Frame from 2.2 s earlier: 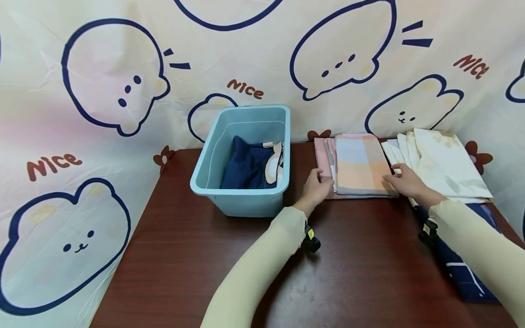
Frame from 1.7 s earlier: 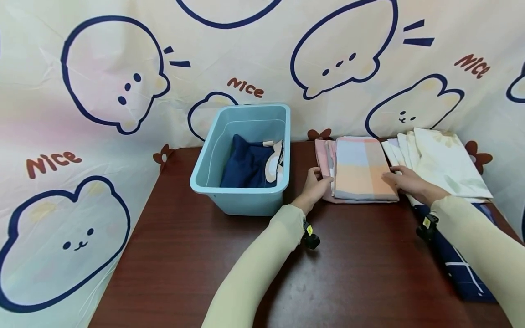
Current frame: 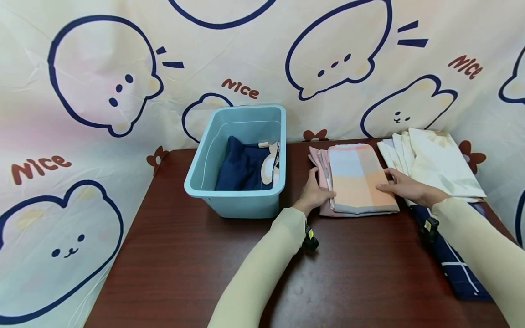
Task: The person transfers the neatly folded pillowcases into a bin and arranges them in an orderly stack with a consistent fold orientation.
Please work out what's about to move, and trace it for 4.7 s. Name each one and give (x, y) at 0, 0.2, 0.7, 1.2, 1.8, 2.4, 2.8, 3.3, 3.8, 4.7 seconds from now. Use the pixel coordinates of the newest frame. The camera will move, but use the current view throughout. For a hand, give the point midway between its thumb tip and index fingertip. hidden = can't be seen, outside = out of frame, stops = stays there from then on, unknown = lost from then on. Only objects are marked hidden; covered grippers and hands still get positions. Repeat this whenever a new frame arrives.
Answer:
folded pastel plaid pillowcase: (354, 179) (354, 179) (354, 179) (358, 179) (361, 176) (368, 174) (370, 173) (372, 172) (368, 171) (352, 162)
left hand: (322, 179) (321, 179) (320, 180) (324, 177) (327, 174) (331, 173) (333, 171) (335, 168) (332, 166) (313, 156)
right hand: (372, 178) (371, 177) (370, 176) (374, 175) (379, 172) (384, 169) (386, 167) (388, 167) (384, 165) (367, 155)

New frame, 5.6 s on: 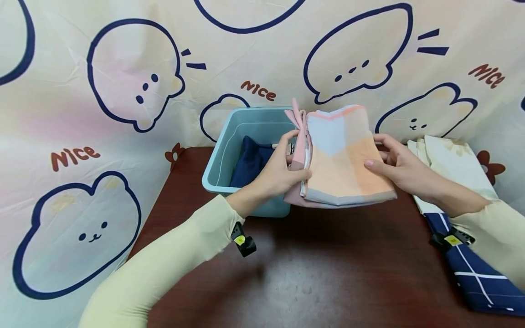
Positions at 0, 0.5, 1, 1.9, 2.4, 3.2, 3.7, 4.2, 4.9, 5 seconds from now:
folded pastel plaid pillowcase: (340, 156) (323, 153) (308, 151) (283, 148) (272, 144) (262, 140) (262, 140) (262, 144) (260, 147) (260, 147)
left hand: (300, 150) (286, 146) (272, 145) (250, 140) (241, 136) (234, 129) (236, 130) (238, 136) stops
right hand: (358, 149) (343, 148) (328, 146) (303, 142) (294, 137) (280, 133) (278, 132) (276, 136) (271, 139) (271, 139)

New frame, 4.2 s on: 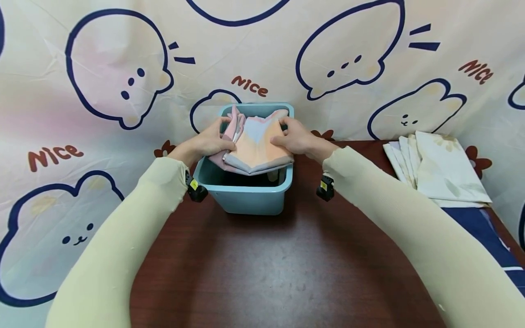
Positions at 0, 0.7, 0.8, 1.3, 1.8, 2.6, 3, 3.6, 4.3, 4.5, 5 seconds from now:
folded pastel plaid pillowcase: (254, 141) (252, 144) (251, 145) (252, 148) (254, 148) (262, 164) stops
left hand: (229, 133) (229, 136) (229, 136) (229, 137) (232, 137) (231, 142) (234, 137) (242, 140) (256, 141) (257, 142) (266, 148)
right hand: (268, 133) (263, 136) (263, 137) (262, 140) (263, 140) (261, 137) (260, 137) (261, 141) (272, 151) (277, 155) (296, 166)

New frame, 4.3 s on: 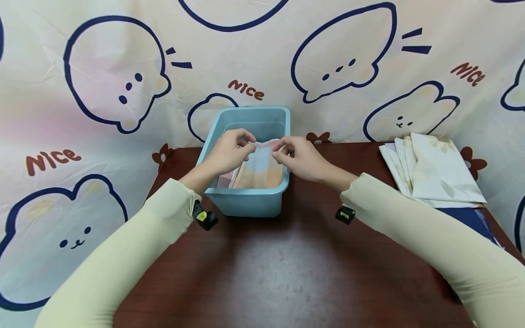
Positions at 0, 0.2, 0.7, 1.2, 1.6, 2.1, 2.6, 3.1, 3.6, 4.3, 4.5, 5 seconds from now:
folded navy pillowcase with white stripes: (471, 224) (471, 224) (471, 224) (471, 224) (471, 224) (471, 224) (471, 224) (471, 224) (471, 224) (458, 253) (452, 250) (435, 247)
left hand: (251, 144) (253, 144) (261, 150) (276, 165) (291, 178) (304, 196) (312, 211) (318, 215) (313, 209) (324, 210) (326, 213) (335, 220)
right hand: (267, 153) (273, 157) (291, 168) (306, 178) (326, 184) (347, 189) (370, 197) (384, 208) (409, 215) (421, 232) (417, 232) (397, 231)

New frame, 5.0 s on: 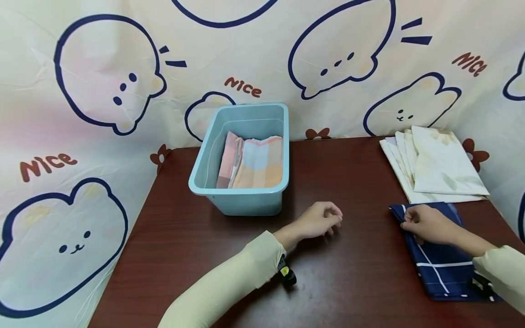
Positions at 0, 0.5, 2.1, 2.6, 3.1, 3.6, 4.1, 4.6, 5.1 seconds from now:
folded navy pillowcase with white stripes: (440, 251) (422, 253) (419, 252) (412, 249) (408, 246) (402, 244) (394, 240) (382, 240) (377, 239)
left hand: (336, 217) (343, 222) (375, 238) (377, 236) (378, 237) (371, 234) (361, 229) (349, 226) (342, 223)
right hand: (399, 227) (381, 226) (427, 231) unknown

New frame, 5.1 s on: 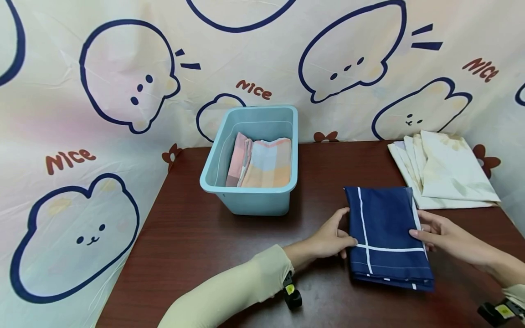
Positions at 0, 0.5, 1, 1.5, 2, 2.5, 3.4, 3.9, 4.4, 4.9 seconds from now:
folded navy pillowcase with white stripes: (386, 234) (384, 227) (382, 221) (379, 215) (377, 208) (373, 199) (362, 184) (350, 177) (342, 168) (331, 162)
left hand: (350, 224) (348, 216) (346, 210) (344, 205) (341, 198) (336, 188) (323, 176) (313, 169) (304, 158) (294, 153)
right hand: (400, 221) (401, 211) (401, 205) (401, 199) (399, 191) (396, 181) (383, 166) (367, 162) (359, 152) (348, 146)

